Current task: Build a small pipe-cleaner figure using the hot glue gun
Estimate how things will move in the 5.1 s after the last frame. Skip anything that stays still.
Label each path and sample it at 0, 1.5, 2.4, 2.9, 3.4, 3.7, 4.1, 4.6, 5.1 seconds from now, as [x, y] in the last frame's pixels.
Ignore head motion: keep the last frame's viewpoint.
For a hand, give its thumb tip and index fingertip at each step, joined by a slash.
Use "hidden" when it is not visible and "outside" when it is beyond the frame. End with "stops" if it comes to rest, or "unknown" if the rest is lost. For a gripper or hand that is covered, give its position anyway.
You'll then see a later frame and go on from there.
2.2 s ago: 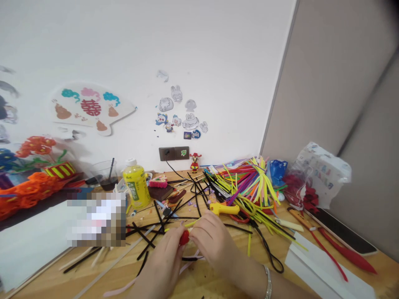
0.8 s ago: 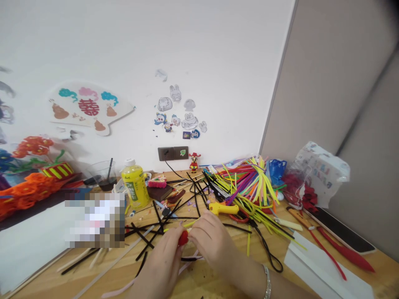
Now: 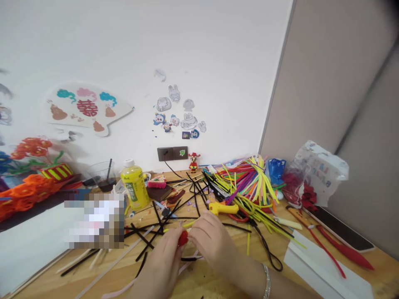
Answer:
right hand: [191, 234]/[190, 241] [192, 234]/[191, 241] [191, 234]/[190, 241] [191, 234]/[191, 241] [191, 234]/[191, 242] [191, 233]/[190, 241] [190, 233]/[190, 241] [190, 234]/[190, 242] [212, 206]/[213, 209]

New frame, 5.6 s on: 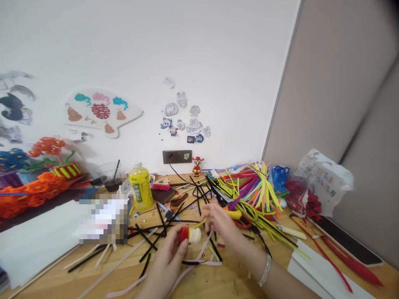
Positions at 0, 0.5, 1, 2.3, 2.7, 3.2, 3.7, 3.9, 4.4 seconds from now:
left hand: [188, 237]/[188, 228] [190, 237]/[190, 231] [191, 239]/[190, 227] [195, 239]/[192, 236] [193, 237]/[190, 233] [194, 238]/[191, 233] [193, 238]/[190, 232] [194, 239]/[189, 228] [189, 234]/[191, 228]
right hand: [211, 207]/[204, 211] [192, 231]/[190, 235] [194, 241]/[187, 230] [198, 243]/[191, 233] [193, 241]/[188, 230] [194, 231]/[186, 228] [194, 232]/[188, 230] stops

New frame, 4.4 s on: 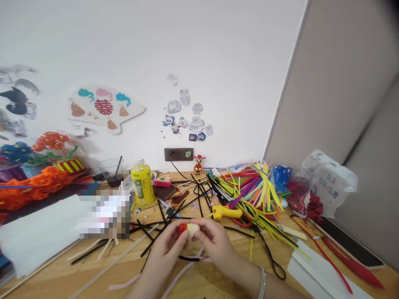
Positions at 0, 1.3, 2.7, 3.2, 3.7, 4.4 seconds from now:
red, yellow and cream pipe-cleaner figure: [189, 230] [187, 233] [193, 220] [189, 230] stops
left hand: [190, 231]/[192, 225] [184, 235]/[189, 226] [181, 229]/[187, 219] [189, 235]/[190, 225] [189, 235]/[191, 226] [192, 237]/[192, 228]
right hand: [195, 232]/[190, 224] [195, 240]/[190, 229] [200, 219]/[195, 221] [193, 227]/[190, 230] [192, 231]/[186, 229] [192, 235]/[190, 232]

